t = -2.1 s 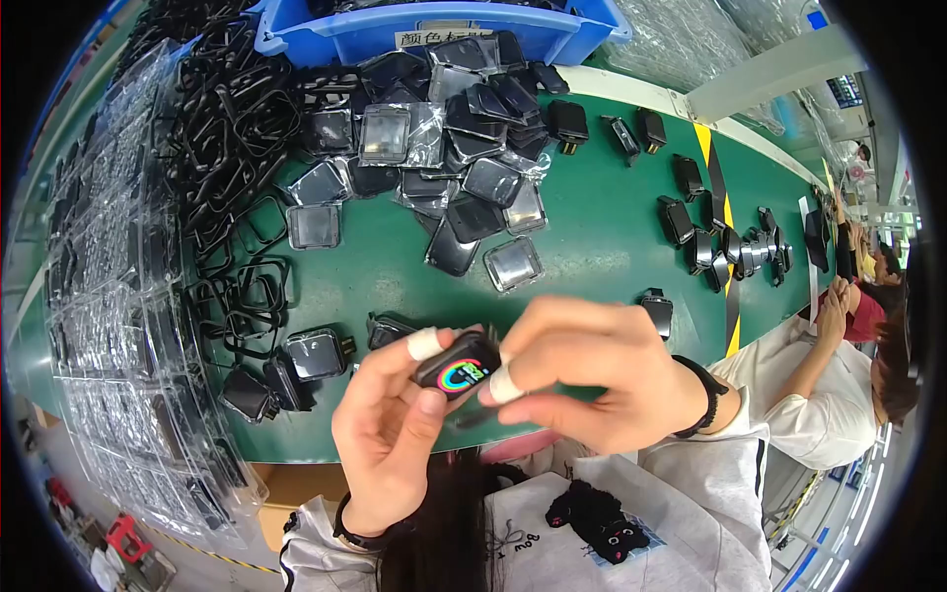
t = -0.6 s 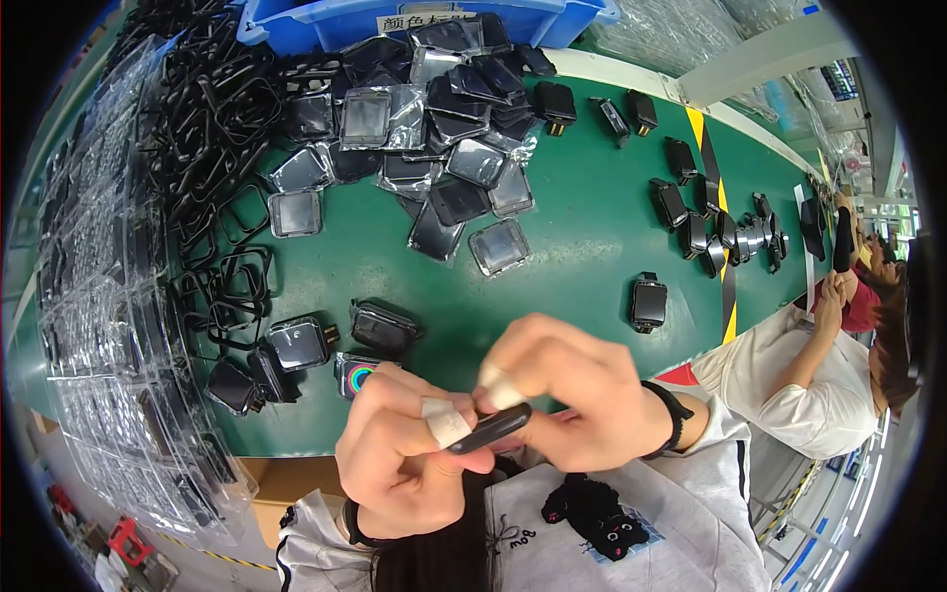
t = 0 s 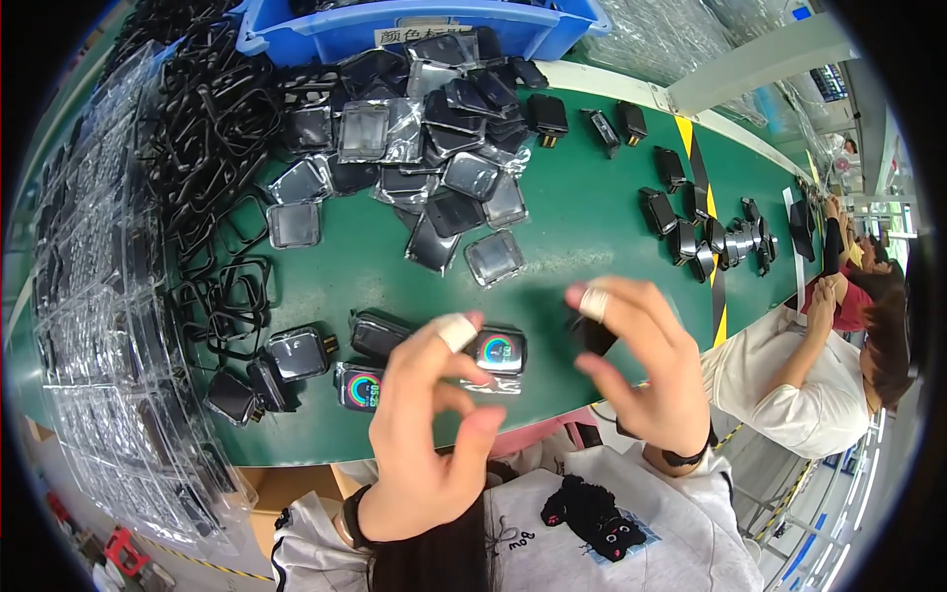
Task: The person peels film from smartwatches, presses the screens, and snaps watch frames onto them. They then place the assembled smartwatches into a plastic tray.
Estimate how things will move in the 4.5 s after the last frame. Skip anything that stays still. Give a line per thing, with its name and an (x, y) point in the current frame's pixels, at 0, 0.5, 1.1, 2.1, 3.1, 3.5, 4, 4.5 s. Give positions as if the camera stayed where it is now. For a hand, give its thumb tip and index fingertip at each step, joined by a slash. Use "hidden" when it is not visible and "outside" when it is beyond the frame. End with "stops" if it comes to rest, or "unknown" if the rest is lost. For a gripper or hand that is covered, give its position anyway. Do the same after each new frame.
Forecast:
black smartwatch: (592, 332) (410, 459) hidden (295, 408) (295, 404) (288, 387) (320, 383) (451, 379)
watch screen cover with film: (293, 223) (293, 223) (293, 223) (293, 223) (293, 223) (337, 282) (468, 429) (473, 418)
black watch frame: hidden hidden hidden (290, 288) (362, 274) (418, 346) stops
left hand: (491, 403)/(467, 321) (426, 482)/(438, 405) (373, 517)/(379, 486) (312, 433)/(293, 356) (279, 422)/(268, 361) (258, 411)/(249, 342) (321, 424)/(279, 331) (454, 428)/(415, 335)
right hand: (584, 370)/(578, 306) (440, 435)/(438, 395) (367, 513)/(384, 459) (353, 401)/(306, 395) (395, 244)/(355, 242) (326, 268)/(309, 249) (508, 434)/(521, 459) (545, 435)/(576, 460)

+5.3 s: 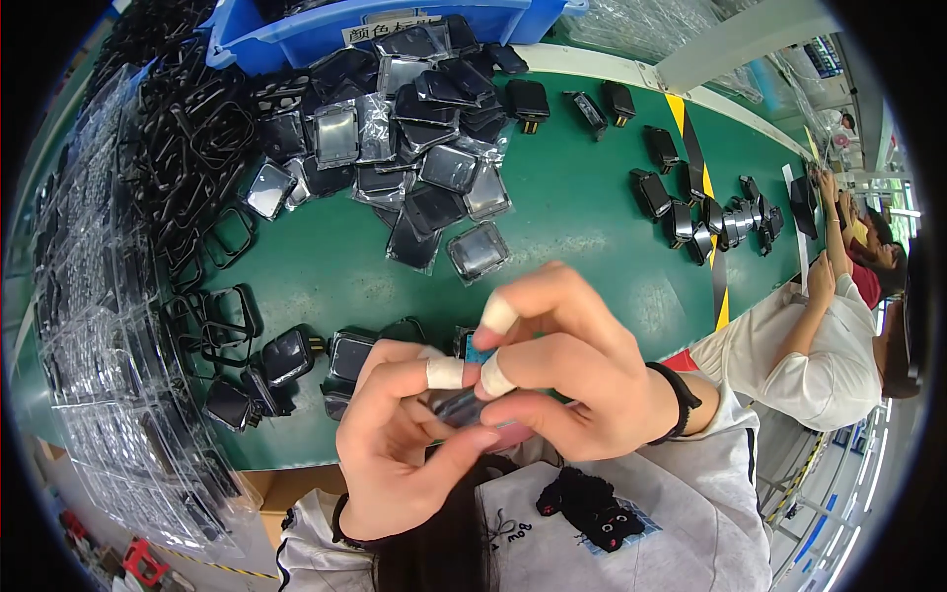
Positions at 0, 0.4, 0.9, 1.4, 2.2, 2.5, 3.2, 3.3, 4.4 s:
black smartwatch: (466, 406) (494, 437) (470, 420) (438, 401) (438, 401) (438, 401) (438, 401) (438, 401) hidden
black smartwatch: (587, 112) (587, 112) (587, 112) (587, 112) (386, 386) (342, 373) (398, 378) (390, 381) (454, 357)
watch screen cover with film: (466, 406) (494, 437) (471, 420) (438, 401) (438, 401) (438, 401) (438, 401) (438, 401) hidden
black watch frame: (402, 334) (402, 334) (402, 334) (402, 334) (407, 328) (414, 361) (378, 382) (371, 383) (448, 361)
left hand: (483, 427)/(462, 368) (479, 415)/(462, 408) (482, 441)/(440, 414) (423, 406)/(416, 382) (354, 420)/(348, 330) (333, 412)/(289, 348) (404, 438)/(347, 362) (391, 430)/(335, 362) (424, 384)/(417, 322)
right hand: (488, 412)/(488, 380) (497, 462)/(502, 410) (481, 445)/(487, 400) (606, 138)/(614, 80) (461, 316)/(428, 289) (448, 360)/(429, 349) (383, 376)/(359, 350) (373, 373)/(346, 345) (490, 380)/(470, 364)

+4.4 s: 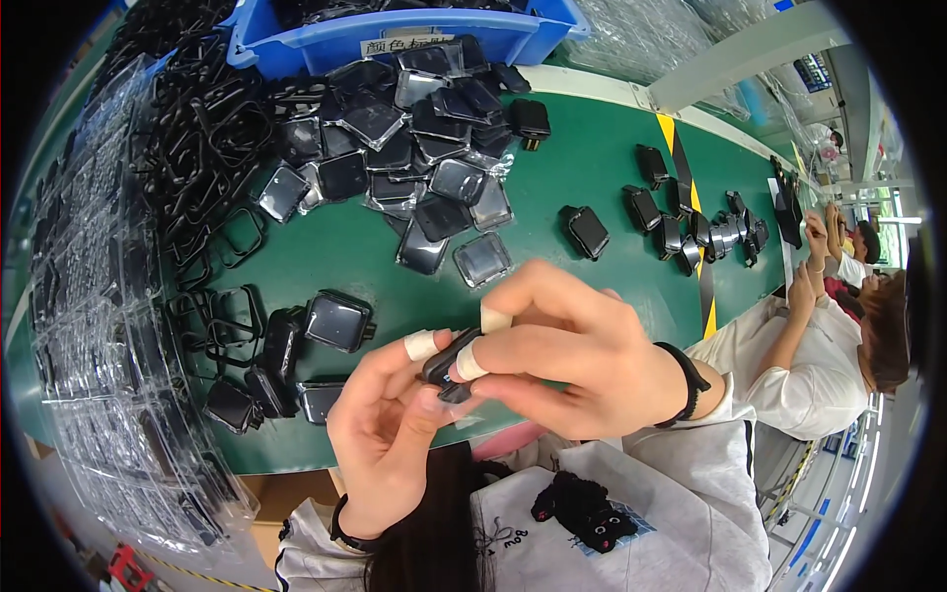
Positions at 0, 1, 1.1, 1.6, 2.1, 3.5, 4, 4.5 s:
black smartwatch: (453, 364) (461, 382) (461, 399) (487, 418) hidden (536, 367) (516, 335) (515, 344)
black watch frame: (453, 364) (461, 382) (461, 399) (486, 419) hidden (530, 373) (509, 343) (501, 360)
left hand: (432, 384)/(424, 326) (459, 410)/(413, 352) (453, 405)/(418, 365) (479, 416)/(463, 400) (495, 403)/(491, 385) (507, 387)/(519, 387) (485, 363)/(482, 347) (448, 354)/(452, 344)
right hand: (495, 381)/(479, 364) (477, 403)/(468, 350) (482, 418)/(475, 364) (494, 436)/(501, 391) (522, 383)/(519, 384) (542, 386)/(535, 350) (539, 341)/(518, 325) (565, 342)/(540, 326)

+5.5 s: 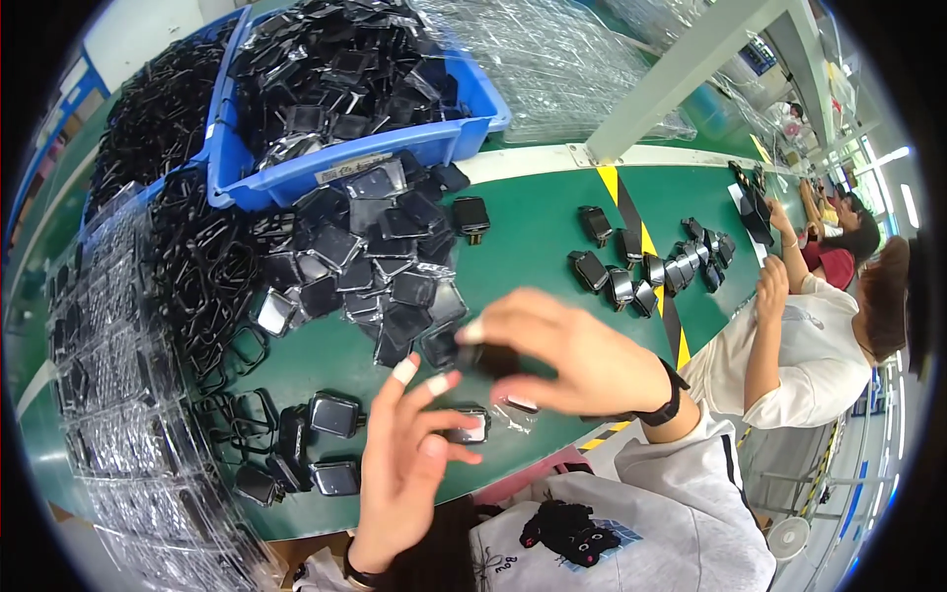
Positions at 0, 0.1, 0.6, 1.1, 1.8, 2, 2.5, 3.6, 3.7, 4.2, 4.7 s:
black smartwatch: (493, 358) (441, 435) (283, 447) (352, 438) (322, 451) (314, 450) (302, 449) (319, 454) (313, 450) (293, 459) (402, 428)
watch screen cover with film: (274, 312) (274, 312) (274, 312) (274, 312) (274, 312) (274, 312) (274, 312) (277, 314) (277, 314) (339, 437) (448, 463)
left hand: (437, 429)/(431, 371) (397, 436)/(413, 380) (295, 468)/(264, 433) (381, 460)/(335, 409) (359, 462)/(302, 417) (351, 458)/(298, 415) (325, 457)/(277, 423) (337, 473)/(297, 434) (326, 472)/(290, 427) (304, 479)/(265, 434) (421, 458)/(371, 401)
right hand: (504, 400)/(473, 333) (468, 437)/(419, 365) (277, 290)/(265, 275) (378, 441)/(353, 427) (334, 438)/(320, 428) (318, 440)/(300, 427) (307, 439)/(283, 424) (300, 354)/(272, 338) (303, 311)/(271, 294) (383, 414)/(373, 427) (479, 459)/(478, 443)

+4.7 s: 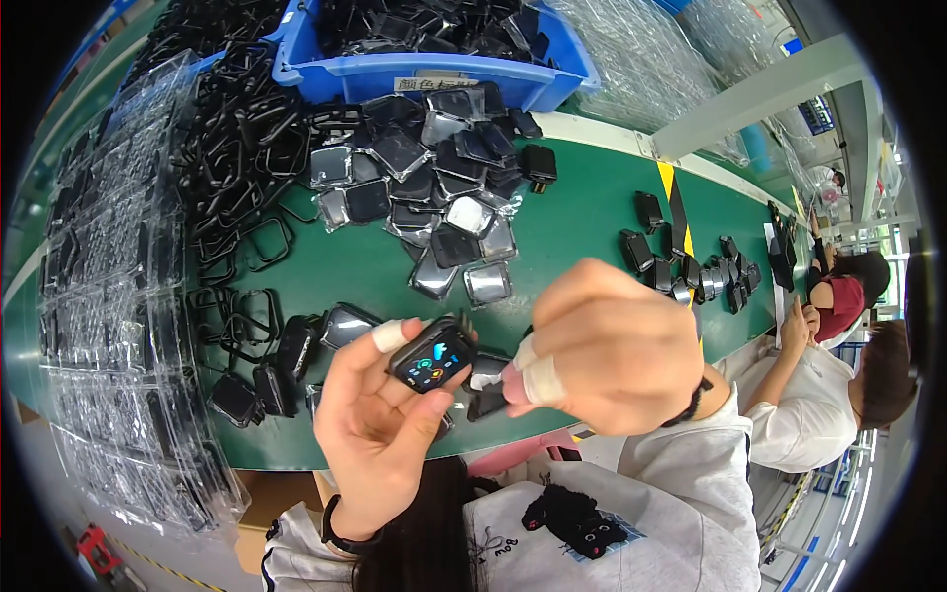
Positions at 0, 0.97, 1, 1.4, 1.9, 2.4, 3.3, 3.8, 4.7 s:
black smartwatch: (432, 358) (499, 420) (499, 420) (528, 386) (507, 412) (506, 409) stops
black smartwatch: (636, 250) (636, 250) (636, 250) (636, 250) (636, 250) (556, 343) (339, 356) (362, 372) (391, 363)
watch screen cover with film: (491, 400) (502, 422) (503, 421) (532, 384) (516, 409) hidden hidden hidden hidden
left hand: (442, 397)/(403, 320) (502, 423)/(480, 403) (503, 424)/(481, 405) (514, 413)/(503, 369) (497, 428)/(498, 403) (486, 425)/(453, 338) (353, 408)/(313, 331) (353, 401)/(328, 350) (405, 409)/(349, 339)
right hand: (516, 406)/(529, 382) (507, 428)/(516, 402) (507, 426)/(516, 403) (538, 400)/(531, 365) (545, 411)/(536, 378) (569, 367)/(555, 289) (380, 355)/(359, 324) (378, 356)/(368, 324) (492, 412)/(488, 422)

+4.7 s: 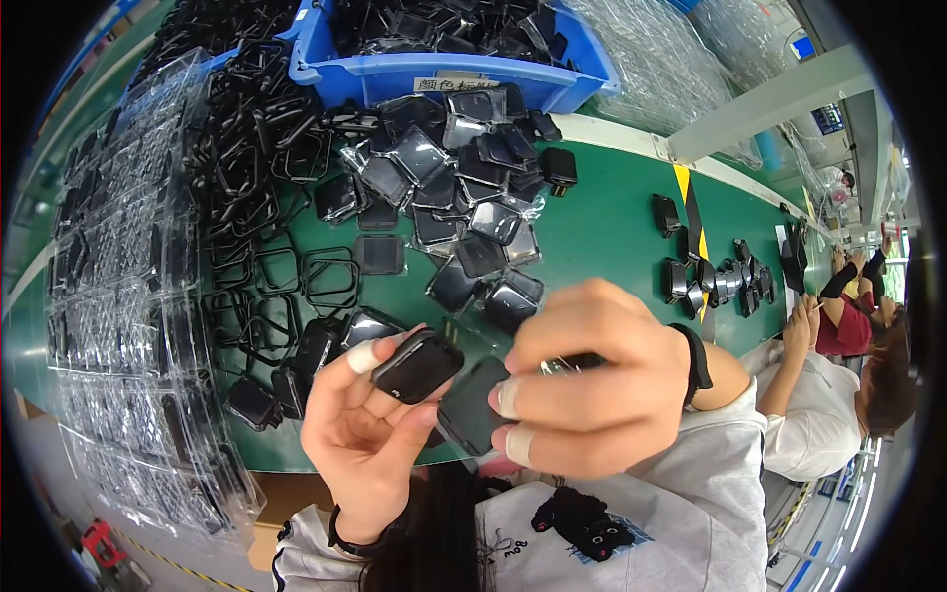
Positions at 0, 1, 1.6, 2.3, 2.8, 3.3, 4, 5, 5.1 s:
black smartwatch: hidden hidden hidden (363, 380) (413, 389) (396, 396) (398, 383) (473, 395) (479, 417)
black smartwatch: (417, 366) (506, 420) (463, 383) (471, 388) (471, 388) (471, 388) hidden hidden hidden
watch screen cover with film: (473, 407) (506, 420) (463, 383) (471, 388) (471, 388) (471, 388) hidden hidden hidden
watch screen cover with film: (379, 253) (379, 253) (379, 253) (379, 253) (379, 253) (400, 306) (456, 428) (502, 384) (509, 402)
left hand: (430, 411)/(375, 342) (502, 422)/(486, 405) (475, 391)/(467, 364) (359, 411)/(330, 340) (379, 412)/(356, 342) (358, 407)/(332, 350) (383, 412)/(356, 344) (505, 419)/(466, 346) (510, 415)/(471, 370)
right hand: (519, 416)/(517, 427) (517, 431)/(523, 398) (660, 240)/(674, 201) (390, 286)/(368, 274) (420, 394)/(400, 368) (382, 322)/(360, 287) (502, 413)/(526, 424) (516, 409)/(506, 362) (522, 426)/(514, 379)

